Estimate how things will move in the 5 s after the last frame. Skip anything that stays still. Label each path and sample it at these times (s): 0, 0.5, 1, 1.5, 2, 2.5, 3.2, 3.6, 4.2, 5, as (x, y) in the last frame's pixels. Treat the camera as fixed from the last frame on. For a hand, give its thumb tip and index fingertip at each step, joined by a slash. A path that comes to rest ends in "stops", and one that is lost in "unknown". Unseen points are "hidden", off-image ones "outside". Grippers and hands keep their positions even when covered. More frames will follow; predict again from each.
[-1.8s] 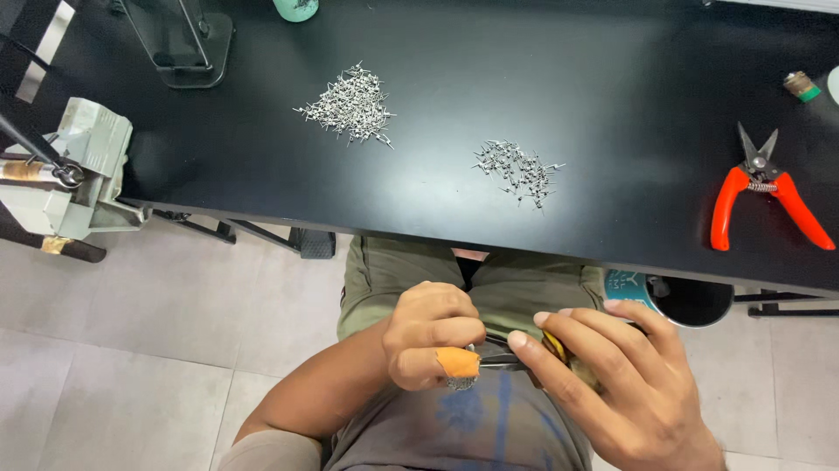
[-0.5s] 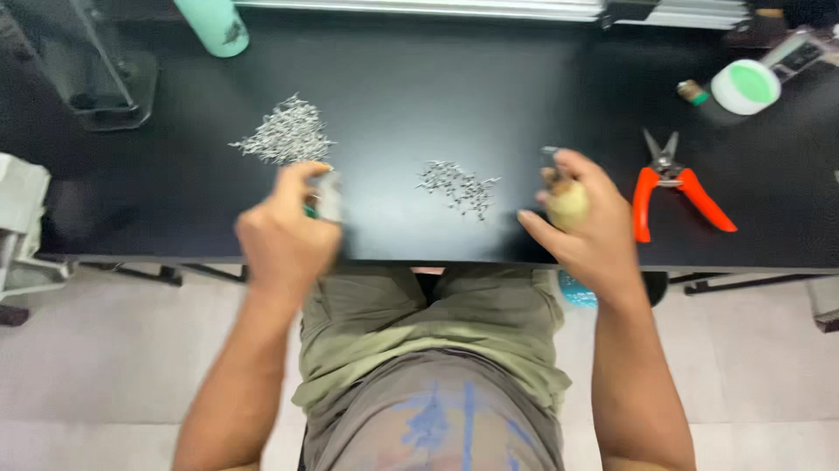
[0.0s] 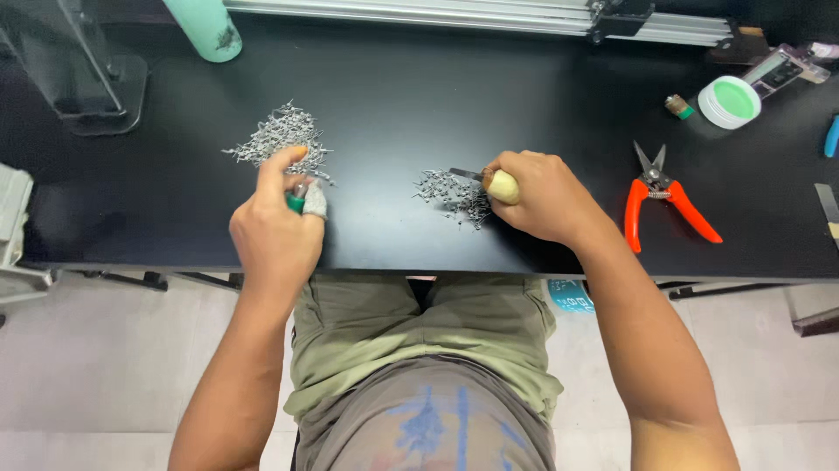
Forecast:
pliers with yellow padded handle: (496, 184) (591, 151) (547, 288) (492, 329) (479, 337) (479, 336) (481, 337) stops
green-handled pin tool: (296, 199) (366, 243) (391, 271) (415, 298) (410, 305) hidden hidden (406, 297) (408, 304) (402, 305)
left hand: (310, 190)/(302, 157) (385, 245)/(392, 213) (476, 311)/(497, 298) (453, 294)/(461, 278) (446, 300)/(457, 282) (407, 296)/(439, 272) (399, 306)/(444, 276) (430, 296)/(449, 278) (420, 306)/(451, 282) (418, 308)/(447, 284)
right hand: (495, 202)/(489, 182) (534, 162)/(563, 136) (495, 298)/(517, 271) (472, 338)/(481, 276) (460, 347)/(463, 299) (461, 347)/(465, 299) (463, 345)/(466, 298) (465, 352)/(465, 305) (464, 352)/(465, 305) (464, 360)/(457, 315)

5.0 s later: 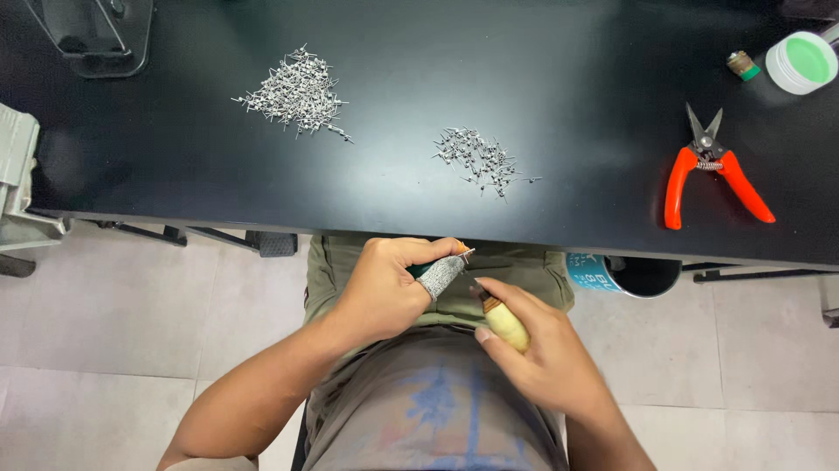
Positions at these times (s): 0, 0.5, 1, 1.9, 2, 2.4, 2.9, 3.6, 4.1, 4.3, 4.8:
pliers with yellow padded handle: (499, 315) (499, 315) (506, 312) (492, 310) (495, 311) (527, 326) (510, 357) (510, 353) (511, 342) (539, 306) (560, 170)
green-handled pin tool: (418, 271) (423, 276) (423, 278) (423, 282) (423, 282) hidden hidden hidden hidden hidden (291, 139)
small metal wire swivel: (467, 255) (472, 261) (470, 254) hidden hidden hidden (432, 370) (434, 364) (427, 358) hidden hidden
left hand: (434, 275)/(467, 251) (452, 275)/(473, 258) (419, 281)/(464, 256) (445, 271)/(454, 253) (446, 271)/(452, 255) (439, 355)/(440, 342) (423, 375)/(417, 380) (425, 365)/(419, 368) (418, 351)/(399, 368) (415, 350)/(391, 361) (305, 134)/(298, 99)
right hand: (480, 331)/(476, 284) (480, 325)/(483, 277) (485, 324)/(486, 275) (484, 318)/(483, 271) (490, 320)/(488, 271) (525, 334)/(507, 317) (500, 363)/(480, 348) (495, 359)/(482, 339) (520, 346)/(500, 329) (526, 318)/(511, 297) (545, 185)/(546, 157)

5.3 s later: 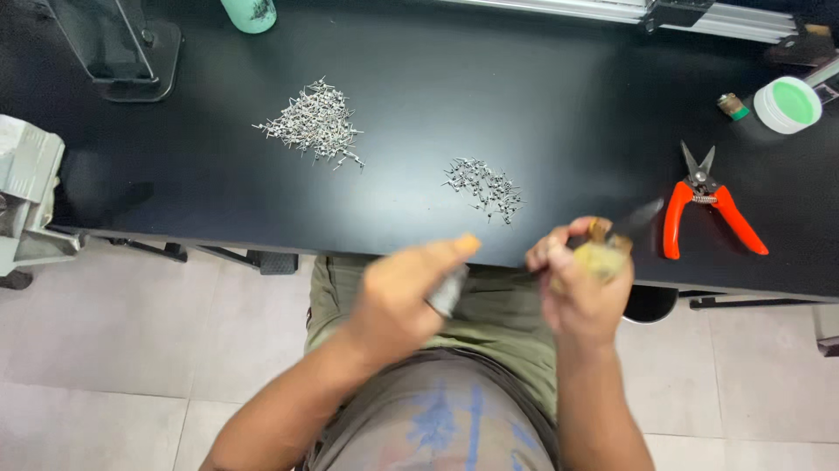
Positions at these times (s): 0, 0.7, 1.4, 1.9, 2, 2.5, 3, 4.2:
pliers with yellow padded handle: (603, 253) (569, 305) (511, 333) (513, 331) (513, 331) (510, 327) (511, 330) (518, 338)
left hand: (458, 265)/(479, 251) (482, 299)/(525, 291) (480, 289)/(492, 265) (435, 302)/(482, 261) (435, 293)/(479, 261) (472, 288)/(487, 279) (458, 288)/(481, 268) (447, 299)/(481, 271)
right hand: (553, 251)/(576, 225) (524, 292)/(546, 279) (490, 339)/(495, 292) (494, 339)/(498, 290) (493, 339)/(498, 290) (493, 331)/(498, 287) (492, 336)/(497, 289) (499, 346)/(500, 298)

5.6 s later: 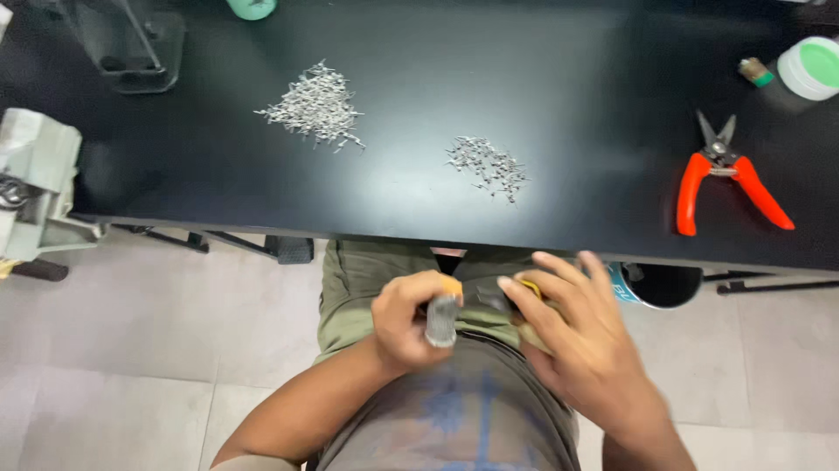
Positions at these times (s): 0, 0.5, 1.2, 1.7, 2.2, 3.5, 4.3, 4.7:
pliers with yellow padded handle: (527, 301) (513, 348) (516, 353) (533, 343) (514, 355) (624, 162) stops
orange-handled snips: (722, 170) (722, 170) (722, 170) (722, 170) (722, 170) (651, 271) (508, 318) (509, 318)
left hand: (447, 320)/(456, 302) (427, 370)/(429, 366) (433, 370)/(431, 358) (432, 368)/(429, 358) (435, 365)/(431, 355) (502, 240)/(500, 248) (493, 242)/(490, 259) (500, 243)/(492, 259)
right hand: (524, 323)/(507, 286) (501, 349)/(482, 340) (509, 360)/(492, 340) (515, 348)/(505, 334) (515, 369)/(489, 336) (637, 304)/(673, 227) (497, 341)/(527, 274) (497, 340)/(525, 276)

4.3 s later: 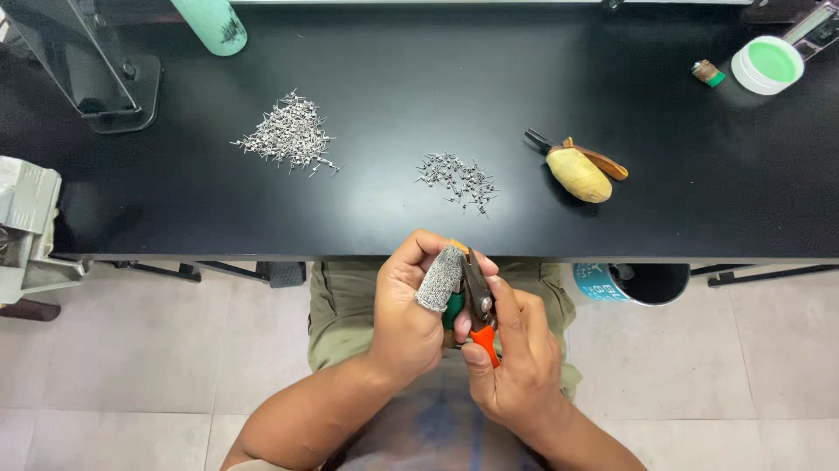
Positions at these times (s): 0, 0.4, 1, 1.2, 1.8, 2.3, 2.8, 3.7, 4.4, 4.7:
pliers with yellow padded handle: (578, 169) (578, 169) (578, 169) (578, 169) (550, 169) (496, 183) (531, 262) (486, 328) (475, 327) (477, 330)
orange-handled snips: (481, 324) (482, 325) (674, 204) (678, 171) (670, 173) stops
green-handled pin tool: (455, 306) (456, 307) (323, 208) (291, 183) (318, 191) (386, 243) hidden hidden (410, 296) (407, 295)
left hand: (458, 253)/(457, 269) (464, 253)/(460, 269) (398, 217)/(390, 219) (318, 160)/(308, 157) (341, 181)/(322, 145) (408, 239)/(405, 201) (452, 297)/(477, 277) (441, 280)/(451, 261) (447, 290)/(459, 274) (437, 291)/(456, 271)
right hand: (473, 348)/(498, 281) (473, 347)/(498, 282) (662, 223)/(701, 170) (660, 182)/(686, 147) (523, 206)/(543, 145) (495, 202)/(494, 178) (495, 274)/(510, 249) (474, 337)/(469, 283) (463, 334)/(462, 284) (462, 340)/(463, 292)

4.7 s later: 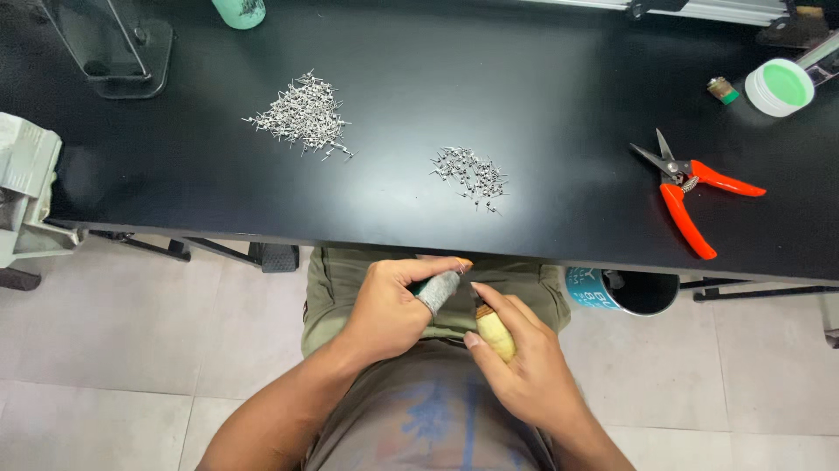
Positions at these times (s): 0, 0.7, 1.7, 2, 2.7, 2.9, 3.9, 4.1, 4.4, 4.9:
left hand: (449, 285)/(470, 266) (454, 282)/(468, 264) (425, 289)/(463, 266) (434, 287)/(464, 268) (445, 290)/(467, 273) stops

